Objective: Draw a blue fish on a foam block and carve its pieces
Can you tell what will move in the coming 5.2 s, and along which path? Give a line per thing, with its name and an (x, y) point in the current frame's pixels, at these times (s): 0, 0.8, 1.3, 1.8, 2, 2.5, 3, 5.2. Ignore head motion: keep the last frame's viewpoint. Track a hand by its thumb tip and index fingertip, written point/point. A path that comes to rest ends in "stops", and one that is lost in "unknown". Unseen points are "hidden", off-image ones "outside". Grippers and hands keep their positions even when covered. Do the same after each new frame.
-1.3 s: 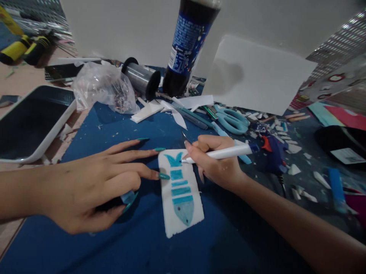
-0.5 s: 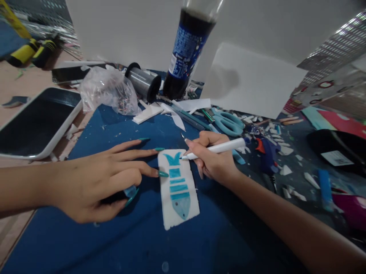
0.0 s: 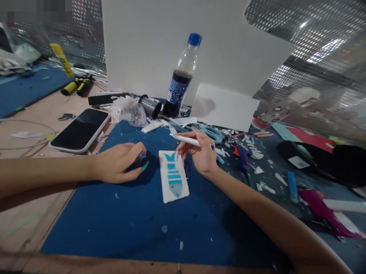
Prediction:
white foam block with blue fish drawing: (173, 175) (173, 175) (173, 175) (173, 175) (173, 175) (173, 175) (175, 178) (157, 155)
white marker pen: (192, 141) (169, 164) (155, 203) (157, 200) (163, 166) (189, 140) stops
translucent blue marker cap: (141, 155) (142, 165) (133, 201) (140, 195) (142, 163) (175, 133) stops
green utility knife: (195, 129) (195, 129) (195, 129) (195, 129) (195, 129) hidden hidden (176, 161)
left hand: (141, 164)/(144, 160) (142, 170)/(146, 166) (118, 197)/(147, 182) (132, 195)/(158, 173) (138, 168)/(151, 145) (149, 218)/(163, 147) (163, 214)/(176, 155) (146, 182)/(155, 134)
right hand: (193, 129)/(180, 137) (160, 165)/(161, 163) (144, 210)/(161, 205) (143, 203)/(161, 202) (164, 164)/(174, 172) (193, 127)/(199, 124) (190, 127)/(192, 121) (191, 162)/(166, 159)

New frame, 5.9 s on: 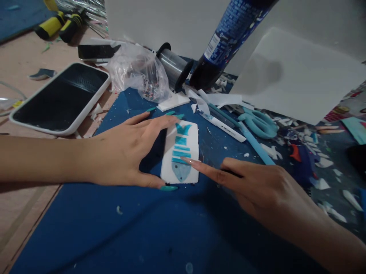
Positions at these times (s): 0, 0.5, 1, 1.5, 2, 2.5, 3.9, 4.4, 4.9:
green utility knife: (205, 167) (205, 168) (207, 168) (221, 166) (215, 168) (217, 167) (207, 168) stops
left hand: (166, 186)/(184, 121) (167, 189)/(184, 121) (170, 189)/(179, 118) (168, 189)/(181, 119) (170, 194)/(184, 122) (169, 188)/(186, 121) (170, 188)/(188, 121) (169, 188)/(188, 122) (168, 186)/(188, 121)
right hand: (237, 171)/(192, 163) (239, 171)/(192, 163) (250, 174)/(190, 162) (249, 175)/(185, 158) (244, 176)/(185, 160) (239, 171)/(182, 158) (234, 168)/(184, 158) (236, 165)/(186, 161) (231, 162)/(187, 162)

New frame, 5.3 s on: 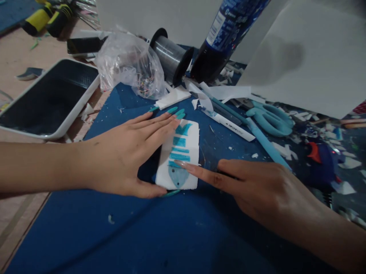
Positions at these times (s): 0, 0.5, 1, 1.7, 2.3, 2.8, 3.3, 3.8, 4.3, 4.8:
green utility knife: (209, 174) (214, 175) (220, 177) (226, 177) (223, 176) (221, 176) (213, 175) (208, 175) (206, 172) (206, 171)
right hand: (232, 167)/(188, 164) (236, 170)/(196, 167) (241, 172)/(196, 165) (247, 173)/(202, 167) (238, 172)/(200, 165) (244, 173)/(199, 168) (233, 169)/(195, 169) (226, 170)/(190, 167) (253, 181)/(185, 165) (241, 168)/(186, 164)

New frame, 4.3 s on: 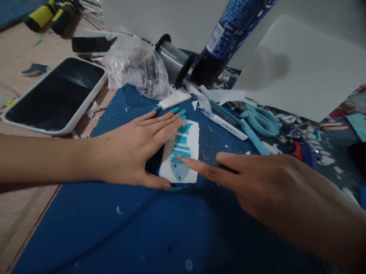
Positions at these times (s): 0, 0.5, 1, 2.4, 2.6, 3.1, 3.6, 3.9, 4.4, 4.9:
green utility knife: (206, 167) (205, 167) (207, 168) (213, 169) (215, 169) (221, 169) (225, 169) (230, 170) (216, 173) (209, 174)
right hand: (247, 174)/(186, 161) (236, 163)/(187, 161) (233, 162)/(188, 161) (240, 165)/(191, 158) (243, 164)/(194, 157) (245, 161)/(198, 157) (256, 162)/(204, 161) (253, 167)/(209, 161) (243, 173)/(196, 166) (245, 175)/(188, 164)

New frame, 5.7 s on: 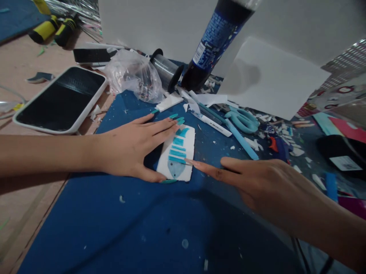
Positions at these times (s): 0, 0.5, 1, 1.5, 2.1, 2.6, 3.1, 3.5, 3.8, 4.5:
white foam block with blue fish drawing: (178, 152) (178, 152) (178, 152) (178, 152) (178, 152) (183, 140) (179, 128) (179, 123) stops
foam piece with blue fish head: hidden hidden hidden hidden hidden (179, 180) (179, 180) (179, 180) (176, 172) (181, 141)
green utility knife: (210, 169) (224, 169) (208, 165) (195, 165) (195, 163) (201, 166) (227, 164) (210, 181) (211, 175) (220, 143)
left hand: (166, 181)/(182, 128) (164, 181)/(181, 125) (170, 182)/(179, 123) (169, 182)/(180, 125) (168, 180)/(180, 127) (169, 182)/(180, 125) (165, 181)/(175, 116) (155, 200)/(189, 127) (163, 189)/(180, 130) (168, 151)/(176, 136)
right hand: (245, 173)/(191, 161) (253, 171)/(205, 160) (237, 165)/(189, 154) (222, 164)/(174, 155) (224, 161)/(177, 156) (224, 161)/(183, 158) (239, 167)/(211, 148) (184, 205)/(226, 142) (186, 191)/(212, 136) (191, 164)/(216, 92)

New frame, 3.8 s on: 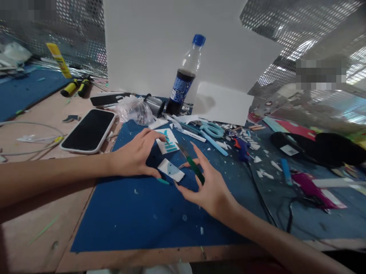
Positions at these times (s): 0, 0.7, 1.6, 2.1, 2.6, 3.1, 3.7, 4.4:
foam piece with blue fish head: (171, 170) (171, 147) (167, 161) (162, 154) (160, 151) (163, 160) (165, 162) (163, 159)
green utility knife: (194, 167) (192, 142) (182, 146) (190, 134) (179, 151) (175, 157) (175, 161) (178, 157)
left hand: (164, 181)/(169, 140) (164, 154)/(167, 145) (160, 166)/(179, 133) (169, 162)/(172, 139) (164, 164)/(166, 133) (168, 176)/(172, 140) (168, 174)/(175, 140) (168, 173)/(174, 138)
right hand: (180, 181)/(190, 142) (179, 159)/(184, 116) (174, 152)/(176, 140) (188, 138)/(184, 142) (181, 144)/(177, 156) (179, 151)/(169, 155) (175, 156)/(167, 158) (179, 151)/(176, 162)

